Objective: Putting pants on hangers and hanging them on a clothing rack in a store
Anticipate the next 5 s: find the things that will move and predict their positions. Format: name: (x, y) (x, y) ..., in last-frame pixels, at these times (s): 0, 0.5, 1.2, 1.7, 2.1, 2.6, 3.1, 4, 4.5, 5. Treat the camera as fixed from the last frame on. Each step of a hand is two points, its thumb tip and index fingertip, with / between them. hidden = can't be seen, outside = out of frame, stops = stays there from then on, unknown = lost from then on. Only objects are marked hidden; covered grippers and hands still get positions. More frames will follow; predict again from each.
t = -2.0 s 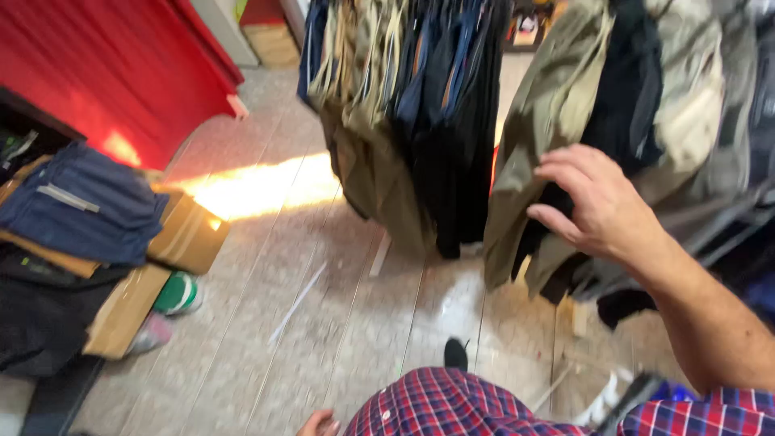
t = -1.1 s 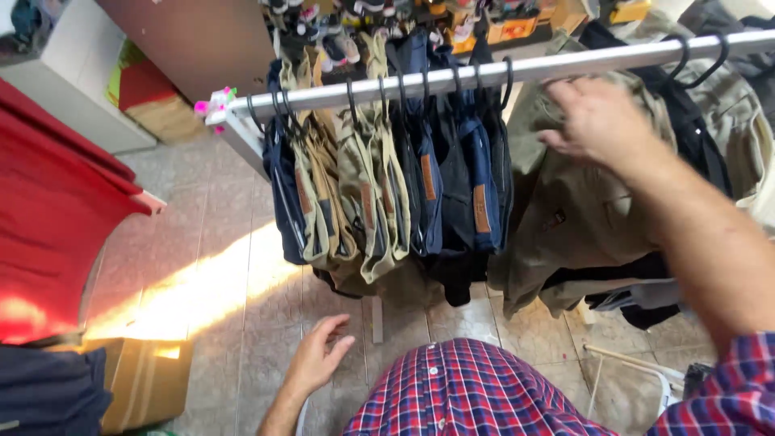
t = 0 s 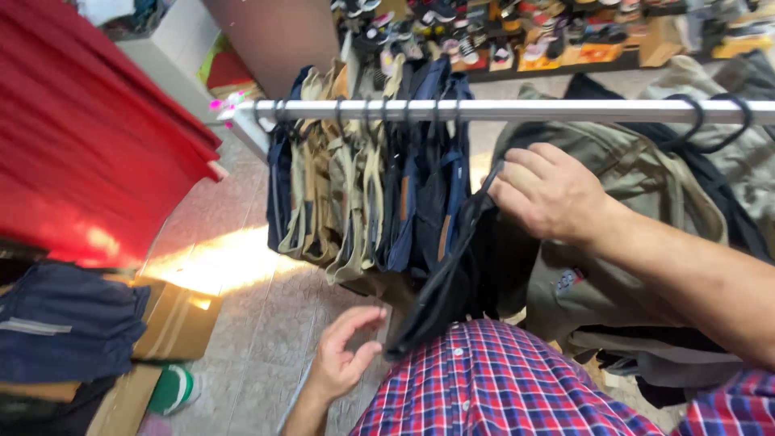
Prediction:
black pants with grey waist label: (460, 272) (446, 246) (426, 319) (429, 336) (458, 397) (485, 412) (475, 389) (480, 409) (512, 409) (509, 408)
black plastic hanger: (490, 179) (437, 171) (380, 250) (397, 290) (440, 365) (472, 338) (492, 340) (504, 367) (487, 356) (485, 358)
left hand: (375, 344)/(380, 313) (357, 259)/(348, 212) (368, 285)/(381, 248) (401, 317)/(412, 319) (437, 411)/(437, 396) (489, 409)/(489, 389) (496, 374)/(496, 369) (502, 401)/(505, 396) (495, 397)/(500, 390) (480, 395)/(497, 397)
right hand: (492, 189)/(496, 185) (478, 190)/(504, 168) (416, 285)/(421, 301) (476, 343)/(481, 339) (502, 398)/(500, 401) (517, 406)/(514, 414) (532, 390)/(542, 395) (525, 414)/(531, 415) unknown

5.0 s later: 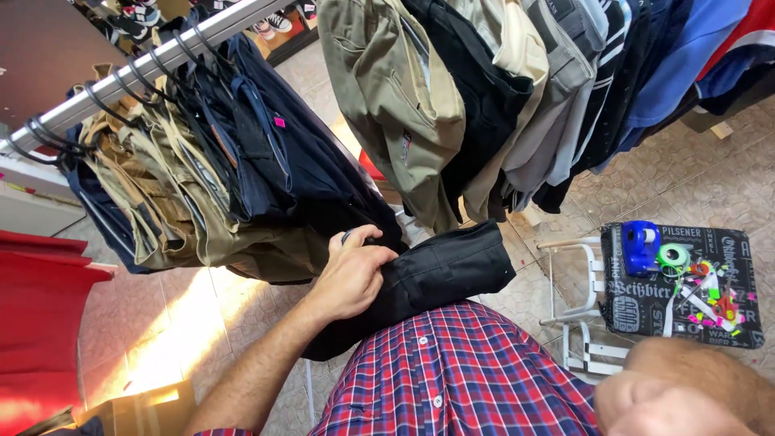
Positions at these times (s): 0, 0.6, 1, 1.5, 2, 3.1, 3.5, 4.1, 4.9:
black pants with grey waist label: (430, 274) (401, 299) (399, 303) (400, 289) (402, 286) (411, 287) (425, 278) (401, 272) (393, 246)
black plastic hanger: (357, 237) (378, 272) (393, 267) (416, 272) (418, 268) (433, 258) (462, 247) (770, 141) outside
left hand: (380, 271)/(396, 264) (384, 287)/(387, 276) (388, 279)/(381, 263) (383, 274)/(375, 260) (384, 276)/(380, 250) (364, 305)/(367, 293) (367, 296)/(364, 279) (354, 311)/(352, 305) (344, 288)/(348, 275)
right hand: (626, 342)/(599, 278) (425, 288)/(424, 259) (437, 297)/(438, 289) (456, 266)/(461, 236) (464, 274)/(471, 268) (531, 244)/(532, 236) (568, 235)/(570, 232) outside/(772, 220) outside

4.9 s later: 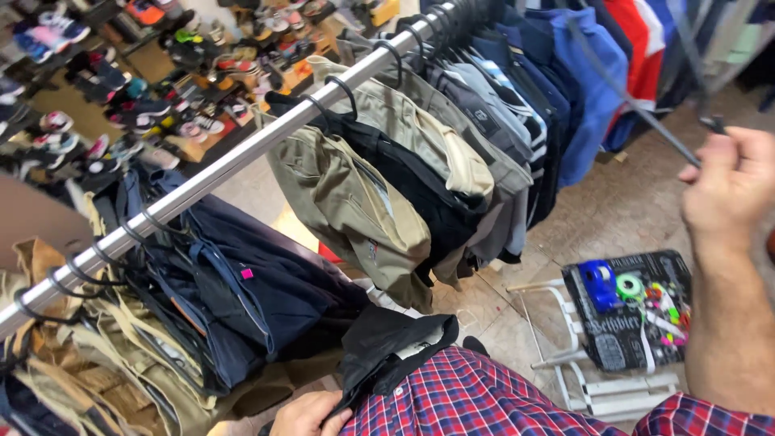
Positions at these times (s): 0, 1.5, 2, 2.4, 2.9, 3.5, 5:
black pants with grey waist label: (387, 346) (441, 302) (433, 308) (424, 314) (423, 317) (374, 374) (414, 380)
black plastic hanger: (648, 73) outside (463, 33) (494, 69) (494, 135) hidden hidden
left hand: (349, 411)/(349, 392) (433, 363)/(423, 350) (427, 371)/(418, 359) (408, 345)/(404, 347) (413, 330)/(412, 338) (364, 385)/(375, 405) (392, 402)/(401, 413)
right hand: (725, 135)/(721, 135) (511, 54)/(514, 40) (507, 117)/(503, 112) (535, 175)/(532, 169) (462, 314)/(432, 263) (414, 381)/(399, 375) (424, 424)/(415, 405)

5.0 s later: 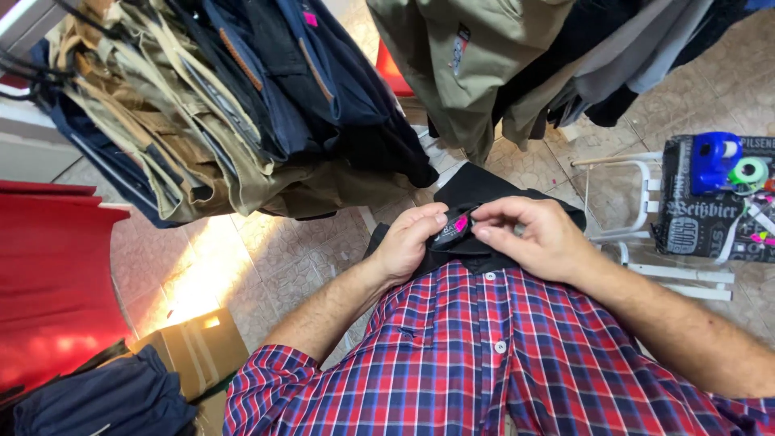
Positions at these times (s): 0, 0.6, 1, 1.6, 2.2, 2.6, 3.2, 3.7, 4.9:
black pants with grey waist label: (475, 200) (475, 197) (468, 195) (461, 194) (454, 193) (451, 195) (455, 203) (445, 183) (429, 189)
small pink price sticker: (460, 223) (461, 225) (461, 228) (464, 226) (455, 217) (455, 214) (455, 211) (456, 207) (468, 213)
left hand: (442, 219)/(449, 231) (456, 228)/(454, 239) (457, 228)/(454, 236) (457, 224)/(461, 222) (448, 218)/(454, 221) (446, 227)/(448, 227) (430, 215)/(432, 186) (449, 215)/(469, 208) (458, 210)/(465, 206)
right hand: (480, 237)/(473, 220) (463, 236)/(462, 221) (467, 230)/(464, 223) (472, 222)/(471, 224) (454, 227)/(459, 219) (463, 209)/(471, 221) (500, 182)/(493, 183) (467, 206)/(469, 198) (474, 205)/(473, 211)

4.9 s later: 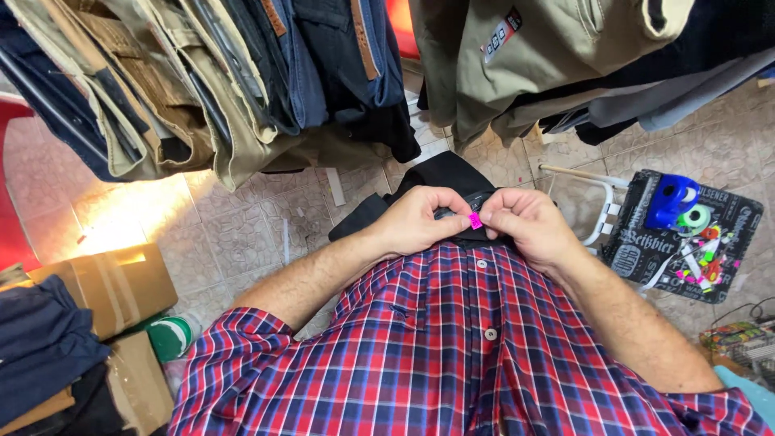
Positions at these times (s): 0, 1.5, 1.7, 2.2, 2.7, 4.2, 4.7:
black pants with grey waist label: (442, 188) (448, 210) (448, 209) (447, 209) (450, 209) (451, 204) (478, 204)
small pink price sticker: (475, 220) (506, 188) (508, 177) (493, 176) (487, 183) (456, 207) (590, 166)
left hand: (470, 219)/(476, 214) (449, 222)/(477, 183) (444, 224)/(473, 179) (441, 222)/(468, 178) (442, 207)/(466, 183) (447, 201)/(454, 200) (461, 217)/(473, 208)
right hand: (483, 214)/(479, 219) (513, 198)/(512, 189) (506, 201)/(514, 177) (494, 209)/(499, 178) (504, 209)/(496, 186) (480, 215)/(478, 198) (481, 223)/(483, 223)

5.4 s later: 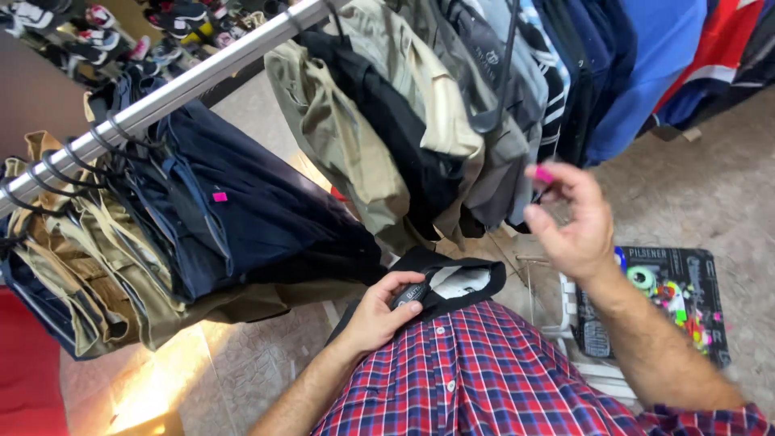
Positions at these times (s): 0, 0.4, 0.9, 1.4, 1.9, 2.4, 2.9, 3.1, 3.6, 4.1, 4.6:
black pants with grey waist label: (442, 281) (512, 239) (508, 233) (470, 254) (448, 249) (428, 246) (425, 242) (428, 240) (431, 239) (454, 234) (461, 240)
small pink price sticker: (542, 176) (561, 63) (481, 204) (477, 220) (470, 217) (459, 222) (455, 219) (459, 216) (455, 214) (465, 222) (464, 229)
olive khaki pants with logo patch: (339, 139) (339, 139) (339, 139) (348, 130) (335, 140) (331, 130) (324, 113) (319, 108) (294, 61) (314, 85) (312, 64)
plain black trousers: (400, 127) (400, 127) (400, 127) (400, 127) (400, 127) (400, 127) (400, 127) (400, 127) (400, 127) (379, 126) (377, 113)
left hand: (422, 302)/(425, 271) (493, 269)/(489, 236) (504, 248)/(509, 235) (360, 124)/(353, 111) (314, 146)/(317, 128) (335, 144)/(317, 120) (353, 144)/(324, 113) (360, 146)/(331, 112) (378, 135)/(374, 97) (348, 151)/(356, 140) (345, 114)/(345, 58)
right hand: (526, 205)/(542, 165) (541, 128)/(566, 60) (508, 258)/(484, 197) (506, 256)/(480, 217) (492, 257)/(472, 214) (472, 263)/(461, 215) (468, 258)/(458, 214) (472, 255)/(461, 211) (469, 251)/(457, 210) (480, 247)/(468, 219) (482, 253)/(466, 226)

